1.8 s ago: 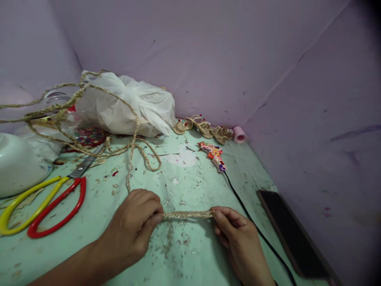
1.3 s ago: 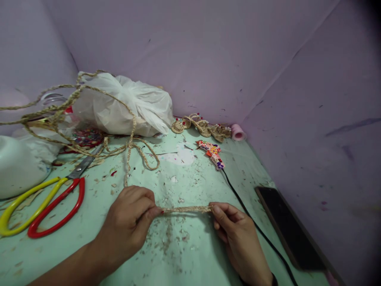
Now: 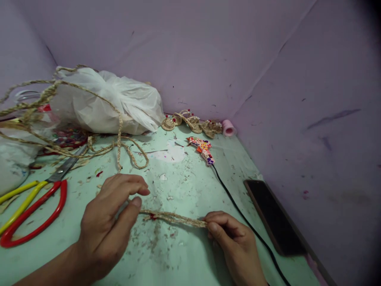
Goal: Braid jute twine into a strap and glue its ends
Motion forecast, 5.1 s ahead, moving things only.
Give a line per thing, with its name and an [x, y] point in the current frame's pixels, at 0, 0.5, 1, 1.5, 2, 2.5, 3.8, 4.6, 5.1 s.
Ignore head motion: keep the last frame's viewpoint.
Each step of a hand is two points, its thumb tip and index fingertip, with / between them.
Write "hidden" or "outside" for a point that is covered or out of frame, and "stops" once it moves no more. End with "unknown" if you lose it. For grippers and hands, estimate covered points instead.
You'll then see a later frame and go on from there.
braided jute twine: [161, 216] [190, 222] [195, 224] [195, 225] [197, 228] [167, 214] [165, 218] [186, 219] [188, 222]
left hand: [144, 201]/[152, 198] [184, 222]/[191, 221] [188, 222]/[193, 227] [180, 226]/[192, 226] [183, 229]/[192, 230] [154, 213]/[161, 216] [152, 217]/[154, 217] [177, 220]/[181, 225] [176, 228]/[180, 236]
right hand: [208, 222]/[206, 228] [206, 221]/[205, 227] [205, 224]/[202, 230] [201, 228]/[200, 222] [200, 238]/[199, 222] [203, 227]/[199, 223] [204, 222]/[198, 219] stops

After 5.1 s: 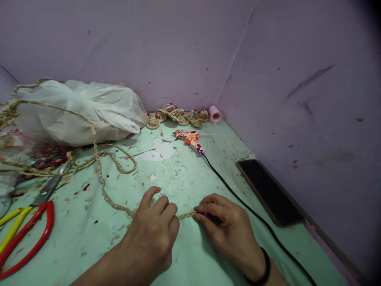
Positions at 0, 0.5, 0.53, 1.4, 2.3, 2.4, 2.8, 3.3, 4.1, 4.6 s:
braided jute twine: [182, 216] [182, 218] [181, 218] [165, 219] [165, 218] [165, 218] [166, 219] [155, 224] [159, 224] [163, 224]
left hand: [169, 225]/[174, 232] [168, 226]/[176, 229] [169, 226]/[176, 229] [155, 218]/[162, 222] [156, 218]/[163, 222] [155, 218]/[163, 223] [155, 217]/[164, 222] [145, 229]/[152, 213] [140, 227]/[151, 229] [143, 223]/[152, 229]
right hand: [198, 214]/[193, 212] [201, 215]/[196, 207] [197, 218]/[192, 211] [185, 221]/[177, 220] [176, 216]/[171, 219] [176, 214]/[171, 218] [171, 222]/[169, 211] [169, 219]/[165, 223] [170, 219]/[166, 224] [214, 205]/[210, 200]

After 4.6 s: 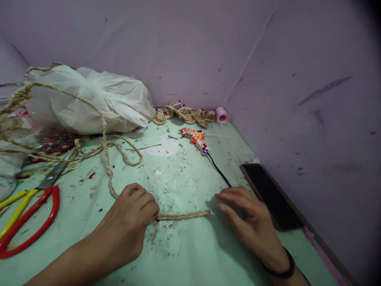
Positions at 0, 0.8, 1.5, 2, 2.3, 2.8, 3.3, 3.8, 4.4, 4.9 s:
braided jute twine: [167, 217] [168, 211] [167, 211] [167, 211] [165, 212] [164, 213] [165, 213] [164, 207] [168, 204] [168, 204]
left hand: [148, 214]/[156, 222] [143, 215]/[159, 210] [152, 198]/[157, 210] [152, 201]/[156, 210] [144, 213]/[157, 215] [143, 218]/[157, 218] [155, 212]/[158, 217] [145, 206]/[154, 208] [149, 207]/[156, 210] [151, 206]/[161, 210]
right hand: [220, 203]/[215, 198] [208, 207]/[206, 211] [208, 207]/[207, 207] [208, 203]/[206, 208] [220, 199]/[210, 193] [179, 212]/[172, 212] [179, 212]/[174, 215] [261, 175]/[256, 197] [201, 194]/[192, 185] [210, 184]/[200, 181]

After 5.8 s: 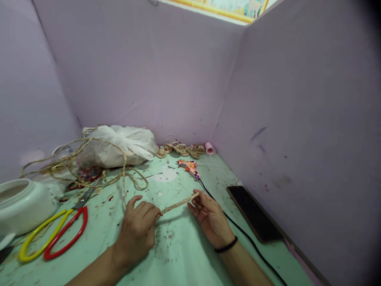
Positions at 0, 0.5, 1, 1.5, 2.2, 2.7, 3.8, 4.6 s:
braided jute twine: [168, 209] [171, 215] [169, 209] [174, 211] [173, 223] [174, 217] [182, 198] [171, 204]
red and yellow scissors: [71, 214] [71, 214] [71, 214] [71, 214] [71, 214] [71, 214] hidden [142, 234]
left hand: [154, 214]/[162, 218] [158, 217]/[164, 224] [155, 212]/[162, 216] [161, 215]/[169, 208] [163, 222]/[166, 229] [134, 188]/[136, 184] unknown
right hand: [201, 192]/[196, 191] [201, 193]/[200, 198] [199, 191]/[191, 191] [182, 206]/[180, 204] [194, 201]/[198, 187] [174, 220]/[172, 222] [182, 203]/[182, 202] [171, 209]/[169, 209]

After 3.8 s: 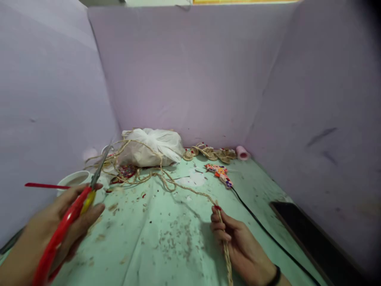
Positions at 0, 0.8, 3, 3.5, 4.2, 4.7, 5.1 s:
braided jute twine: [216, 207] [204, 211] [204, 216] [208, 216] [196, 222] [193, 227] [193, 228]
red and yellow scissors: hidden [174, 236] [110, 216] stops
right hand: [216, 212]/[216, 211] [205, 217]/[201, 216] [209, 210]/[199, 223] [214, 207]/[202, 221] [200, 224]/[198, 237] [193, 228]/[198, 253] [193, 232]/[193, 253]

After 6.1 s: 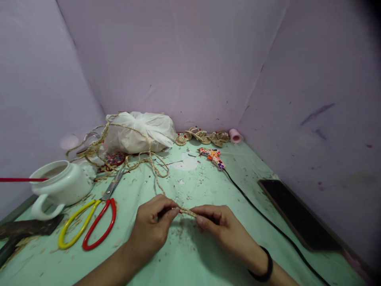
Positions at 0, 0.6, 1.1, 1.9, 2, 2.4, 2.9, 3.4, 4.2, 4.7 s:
braided jute twine: [185, 211] [184, 215] [184, 217] [179, 209] [178, 207] [175, 204] [176, 202] [175, 201] [173, 205] [173, 205]
floral-patterned hot glue gun: [213, 156] [213, 156] [213, 156] [213, 156] [213, 155] [212, 151] [217, 185] [236, 192] [206, 211] [205, 212]
left hand: [177, 209]/[179, 210] [171, 216]/[182, 212] [165, 221]/[179, 220] [157, 215]/[170, 215] [156, 216]/[169, 214] [153, 215]/[166, 213] [155, 210]/[166, 211] [158, 207]/[164, 211] [158, 211]/[165, 214] [158, 212]/[165, 215]
right hand: [192, 220]/[184, 217] [196, 220]/[185, 218] [198, 220]/[187, 219] [222, 161]/[227, 167] unknown

